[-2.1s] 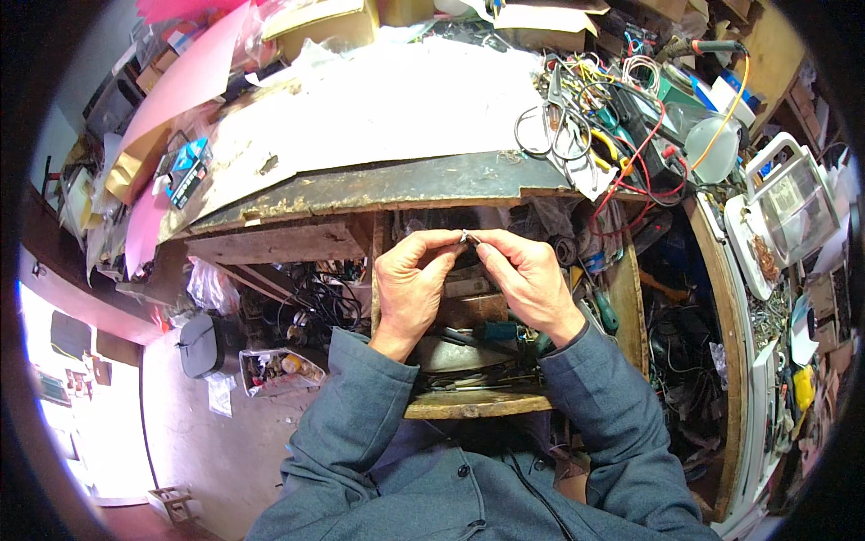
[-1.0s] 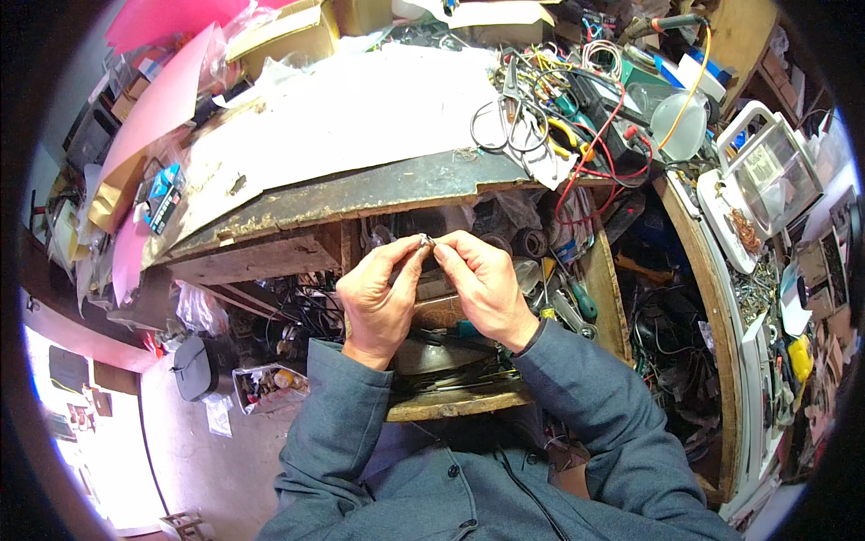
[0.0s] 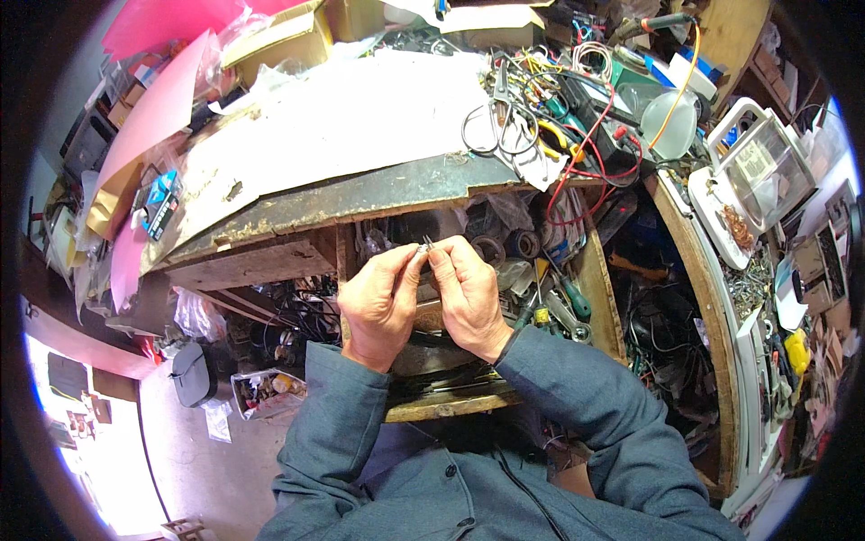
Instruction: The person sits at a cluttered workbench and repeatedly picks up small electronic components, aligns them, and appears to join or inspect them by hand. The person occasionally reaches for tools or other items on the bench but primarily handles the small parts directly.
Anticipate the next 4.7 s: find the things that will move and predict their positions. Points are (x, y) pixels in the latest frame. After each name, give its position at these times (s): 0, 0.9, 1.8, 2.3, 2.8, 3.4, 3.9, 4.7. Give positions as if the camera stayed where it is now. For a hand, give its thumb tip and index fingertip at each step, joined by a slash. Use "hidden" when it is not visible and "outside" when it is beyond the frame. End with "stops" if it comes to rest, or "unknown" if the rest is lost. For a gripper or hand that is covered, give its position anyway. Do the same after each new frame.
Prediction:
right hand: (429, 253)/(426, 256) (430, 254)/(423, 247) (431, 257)/(431, 259) (428, 254)/(432, 262) (427, 256)/(430, 258) (434, 261)/(441, 259) (442, 249)/(446, 249) (435, 253)/(436, 248)

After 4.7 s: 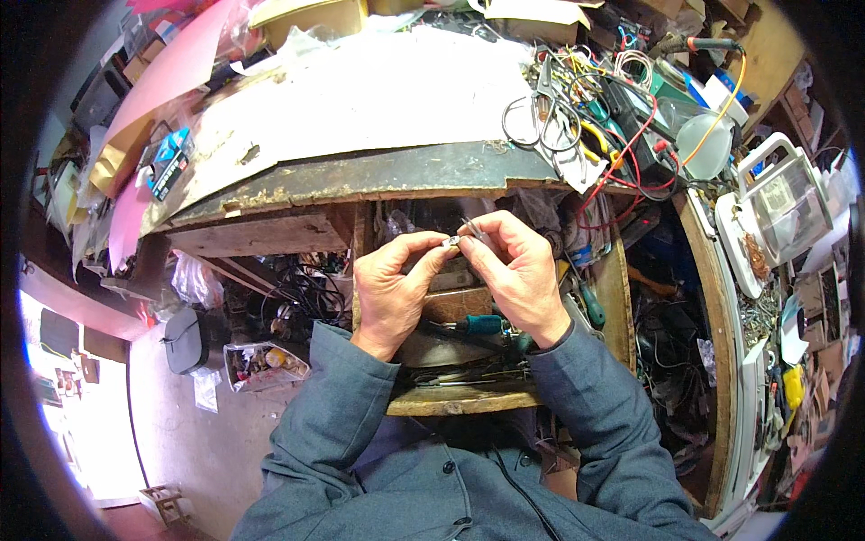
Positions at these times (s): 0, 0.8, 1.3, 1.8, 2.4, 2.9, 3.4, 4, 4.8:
thin metal pins: (472, 229) hidden hidden (462, 227) (472, 231) (480, 227) (482, 231) (470, 232) (503, 212)
left hand: (447, 251)/(443, 238) (440, 249)/(438, 235) (442, 252)/(440, 240) (443, 248)/(441, 238) (448, 252)/(446, 241) (453, 245)/(456, 239) (451, 243)/(455, 241) (452, 246)/(454, 246) (468, 167)/(467, 159)
right hand: (464, 243)/(465, 238) (462, 251)/(466, 253) (461, 250)/(466, 254) (469, 240)/(473, 239) (468, 246)/(466, 231) (466, 239)/(462, 240) (464, 245)/(462, 242) (470, 240)/(471, 238) (487, 222)/(488, 223)

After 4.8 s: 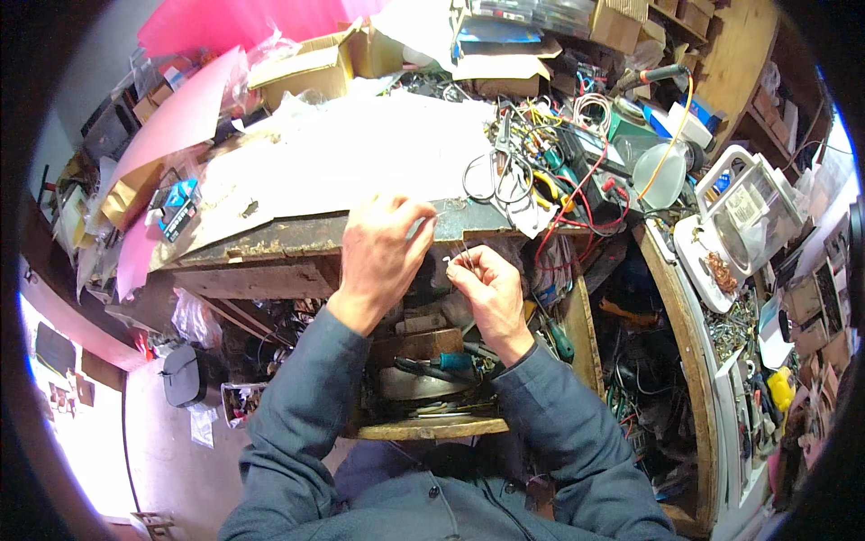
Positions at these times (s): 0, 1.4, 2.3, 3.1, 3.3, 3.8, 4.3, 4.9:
thin metal pins: (462, 260) (421, 308) hidden hidden hidden hidden hidden hidden
left hand: (428, 222)/(426, 215) (235, 409)/(229, 402) (407, 266)/(417, 245) (462, 252)/(481, 245) (468, 236)/(490, 226) (466, 216)/(491, 211) (468, 223)/(488, 211) (475, 229)/(493, 215)
right hand: (449, 269)/(450, 270) (426, 314)/(420, 316) (452, 342)/(456, 333) (478, 200)/(458, 190) (474, 202)/(455, 194) (472, 225)/(466, 222) (487, 219)/(468, 209) (494, 206)/(483, 197)

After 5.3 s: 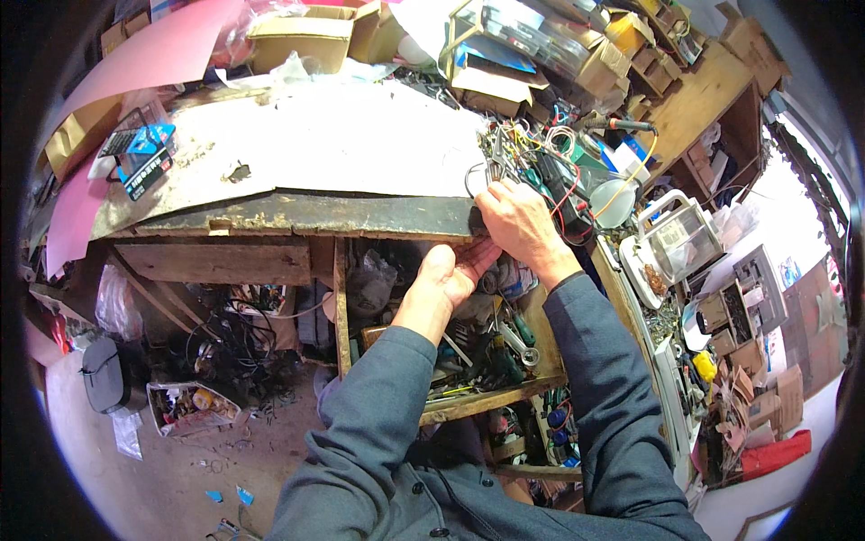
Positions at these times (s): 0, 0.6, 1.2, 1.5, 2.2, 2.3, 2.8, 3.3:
left hand: (461, 230)/(480, 222) (461, 244)/(485, 242) (507, 250)/(522, 264) (545, 302)/(544, 271) (508, 346)/(508, 342) (490, 359)/(485, 356) (457, 413)/(437, 393) (458, 411)/(434, 393)
right hand: (487, 208)/(486, 204) (510, 256)/(507, 245) (506, 286)/(499, 275) (490, 285)/(478, 276) (704, 347)/(691, 369) (726, 360)/(713, 379) (708, 387)/(697, 408) (706, 394)/(693, 410)

